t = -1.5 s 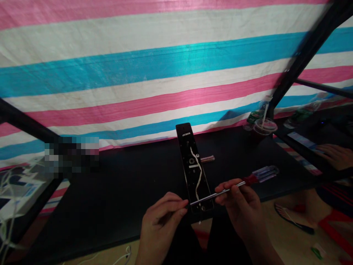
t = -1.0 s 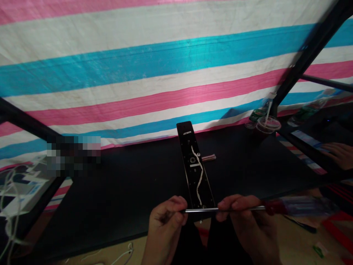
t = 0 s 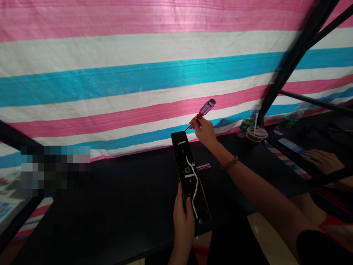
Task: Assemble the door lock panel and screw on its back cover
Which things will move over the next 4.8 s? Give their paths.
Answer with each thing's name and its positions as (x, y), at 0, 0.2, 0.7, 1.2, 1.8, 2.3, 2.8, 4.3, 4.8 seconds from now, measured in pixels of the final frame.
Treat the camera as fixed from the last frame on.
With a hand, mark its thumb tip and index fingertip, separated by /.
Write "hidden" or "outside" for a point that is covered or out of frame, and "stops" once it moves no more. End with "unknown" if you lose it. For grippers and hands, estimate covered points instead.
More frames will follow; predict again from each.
screwdriver with purple and red handle: (200, 116) (197, 117) (196, 116) (195, 117) (196, 119) (194, 118) (191, 118) (190, 116) (188, 113)
right hand: (192, 120)/(191, 124) (190, 120)/(189, 125) (189, 120)/(189, 124) (188, 121)/(188, 125) (189, 123)/(188, 127) (188, 123)/(187, 126) (186, 123)/(186, 126) (180, 123)/(184, 124) (180, 121)/(183, 122)

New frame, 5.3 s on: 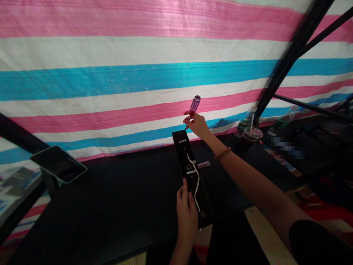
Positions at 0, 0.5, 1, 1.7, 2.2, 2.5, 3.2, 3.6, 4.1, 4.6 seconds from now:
screwdriver with purple and red handle: (192, 113) (190, 115) (225, 140) (254, 205) (240, 204) (241, 202) (234, 190) (234, 193) (237, 192) (237, 192)
left hand: (187, 192)/(184, 179) (188, 192)/(185, 179) (168, 194)/(167, 185) (159, 188)/(157, 188) (182, 205)/(178, 205) (185, 206)/(182, 205) (192, 219)/(192, 224) (189, 208)/(188, 213) stops
right hand: (184, 121)/(184, 117) (184, 121)/(184, 119) (214, 136)/(208, 138) (241, 201)/(230, 199) (229, 202)/(219, 202) (231, 200)/(221, 202) (226, 191)/(218, 199) (230, 191)/(222, 195) stops

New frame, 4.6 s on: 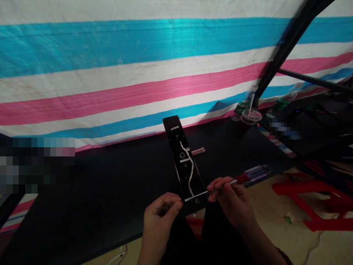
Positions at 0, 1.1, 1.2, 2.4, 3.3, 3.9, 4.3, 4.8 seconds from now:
screwdriver with purple and red handle: (232, 182) (213, 172) (215, 170) (216, 175) (208, 171) (195, 160) (192, 157) (193, 156)
left hand: (182, 201)/(179, 204) (184, 185)/(178, 174) stops
right hand: (225, 185)/(217, 188) (197, 171)/(192, 173) (199, 171)/(194, 173) (201, 172)/(195, 173) (193, 171)/(189, 173) (179, 166)/(180, 166) (177, 163)/(181, 167) (179, 163)/(182, 161)

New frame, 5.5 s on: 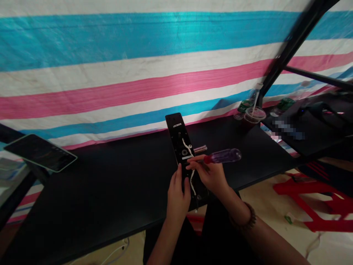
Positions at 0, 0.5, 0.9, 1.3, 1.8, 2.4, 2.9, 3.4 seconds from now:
screwdriver with purple and red handle: (210, 159) (225, 165) (222, 155) (219, 150) (217, 154) stops
left hand: (186, 179)/(181, 165) (186, 176)/(182, 162) (185, 178)/(181, 163) (183, 177)/(177, 163) (179, 175)/(178, 167) (147, 167)/(147, 162) (65, 148)/(55, 150) (123, 138)/(121, 136)
right hand: (192, 163)/(189, 165) (219, 161)/(217, 165) (220, 156)/(217, 155) (220, 149)/(218, 147) (186, 141)/(184, 137) (186, 145)/(186, 136) stops

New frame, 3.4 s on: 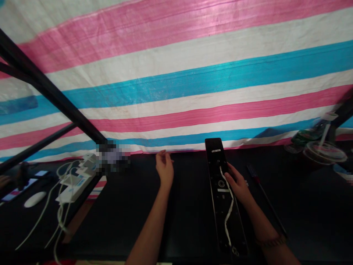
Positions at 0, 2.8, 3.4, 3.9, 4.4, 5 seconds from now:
left hand: (166, 153)/(165, 151) (215, 171)/(205, 158) (215, 172)/(207, 160) (220, 180)/(208, 160) (217, 174)/(208, 159) (217, 175)/(208, 160)

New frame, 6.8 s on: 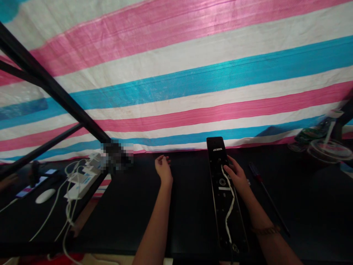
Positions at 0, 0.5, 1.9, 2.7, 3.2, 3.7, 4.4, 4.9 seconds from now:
left hand: (164, 154)/(163, 155) (203, 164)/(204, 166) (205, 165)/(206, 168) (206, 165)/(207, 169) (212, 168)/(212, 168) (217, 171)/(214, 172) (215, 168)/(215, 172) (215, 168)/(216, 172)

